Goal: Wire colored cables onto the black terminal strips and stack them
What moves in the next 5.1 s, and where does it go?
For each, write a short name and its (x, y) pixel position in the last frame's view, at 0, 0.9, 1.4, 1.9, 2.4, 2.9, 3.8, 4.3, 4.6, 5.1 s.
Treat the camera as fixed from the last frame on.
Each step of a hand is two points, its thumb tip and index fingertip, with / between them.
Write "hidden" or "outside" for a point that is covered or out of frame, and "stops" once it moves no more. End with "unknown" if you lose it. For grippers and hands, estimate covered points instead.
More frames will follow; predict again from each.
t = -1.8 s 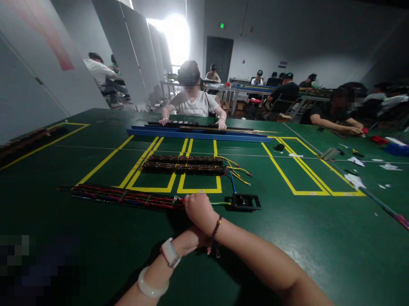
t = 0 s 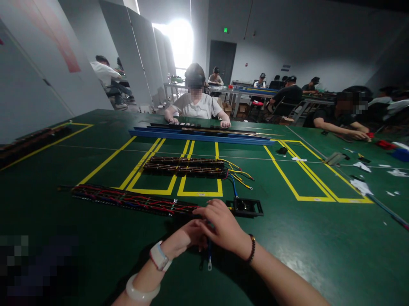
left hand: (209, 227)/(209, 229) (214, 228)/(216, 229) (222, 231)/(220, 233) (220, 231)/(218, 238) (218, 233)/(216, 238) (218, 230)/(215, 236) (216, 229)/(215, 235) (216, 228)/(215, 231) (217, 227)/(213, 233) (214, 229)/(209, 238)
right hand: (201, 222)/(195, 211) (229, 218)/(227, 216) (224, 231)/(219, 231) (224, 220)/(229, 222) (223, 201)/(229, 203) (225, 227)/(221, 220) (190, 205)/(192, 207) (212, 220)/(209, 209) (219, 217)/(213, 208) (219, 217)/(213, 210)

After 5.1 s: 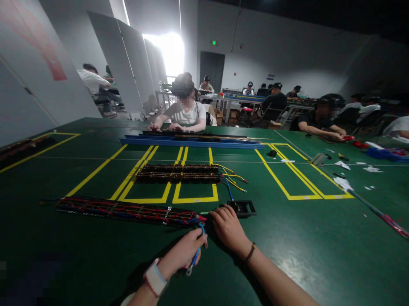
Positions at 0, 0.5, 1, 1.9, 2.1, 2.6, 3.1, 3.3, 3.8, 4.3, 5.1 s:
left hand: (211, 234)/(207, 244) (211, 230)/(210, 234) (213, 231)/(211, 237) (213, 233)/(214, 238) (215, 235)/(215, 237) (219, 239)/(216, 239) (218, 237)/(216, 240) (216, 238)/(213, 240) stops
right hand: (215, 221)/(209, 215) (209, 226)/(204, 209) (212, 214)/(211, 211) (223, 221)/(218, 216) (223, 224)/(219, 222) (218, 236)/(217, 236) (217, 243)/(217, 237) (213, 244)/(217, 235) (218, 228)/(217, 229) (218, 223)/(218, 225) (217, 216)/(218, 217)

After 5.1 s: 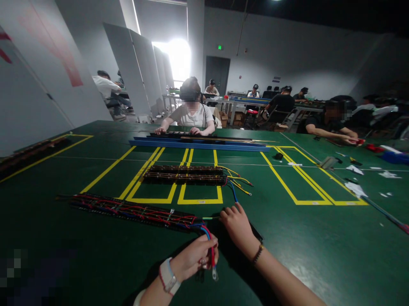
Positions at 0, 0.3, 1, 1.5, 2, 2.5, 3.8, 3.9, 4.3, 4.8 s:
right hand: (222, 218)/(222, 220) (221, 217)/(223, 217) (214, 231)/(208, 221) (218, 225)/(210, 217) (218, 231)/(210, 225) (215, 235)/(211, 230) (222, 271)/(216, 253) (224, 266)/(217, 251) (220, 260)/(218, 252) (218, 256)/(219, 253)

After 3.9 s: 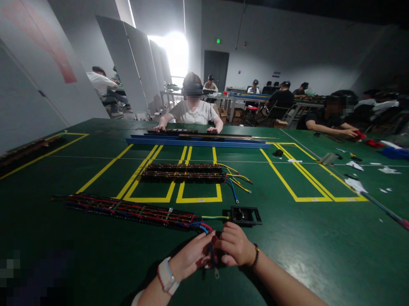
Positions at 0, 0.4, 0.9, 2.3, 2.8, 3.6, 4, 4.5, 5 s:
right hand: (223, 267)/(216, 251) (219, 260)/(218, 251) (217, 257)/(218, 252) (220, 251)/(219, 249) (215, 259)/(218, 253) (221, 285)/(212, 259) (218, 268)/(210, 261) (212, 275)/(205, 260) (216, 267)/(208, 254)

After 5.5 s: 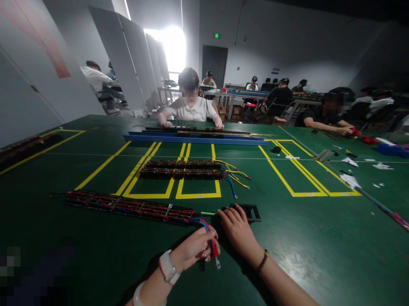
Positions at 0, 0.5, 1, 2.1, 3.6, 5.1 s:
long black terminal strip with red and blue cables: (138, 207) (137, 210) (136, 208) (137, 207) (139, 207) (166, 186)
left hand: (217, 231)/(216, 236) (218, 232)/(216, 239) (215, 227)/(215, 235) (212, 224)/(214, 230) (181, 215)/(181, 211) (197, 192)/(199, 184)
right hand: (223, 222)/(217, 212) (221, 222)/(220, 221) (218, 201)/(223, 202) (213, 211)/(212, 214) (221, 224)/(216, 212) (228, 189)/(223, 185)

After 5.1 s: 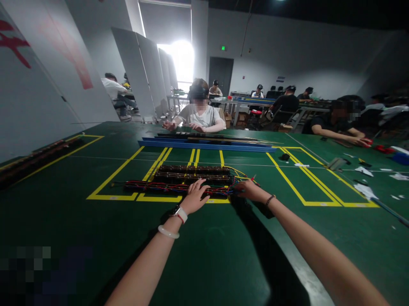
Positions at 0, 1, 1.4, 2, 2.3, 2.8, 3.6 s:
long black terminal strip with red and blue cables: (179, 190) (177, 188) (181, 189) (250, 208) (259, 211) (261, 210) (314, 216)
short black terminal strip with yellow cables: (194, 174) (192, 175) (199, 176) (261, 195) (269, 199) (276, 207) (328, 212)
left hand: (208, 196)/(210, 189) (196, 192)/(195, 176) (198, 195)/(199, 179) (254, 216)/(259, 199) (249, 220)/(256, 207) (183, 210)/(186, 200) (178, 214)/(181, 207)
right hand: (239, 195)/(233, 190) (209, 182)/(213, 178) (211, 195)/(217, 185) (272, 223)/(280, 219) (274, 216)/(281, 205) (239, 197)/(245, 185) (293, 197)/(302, 189)

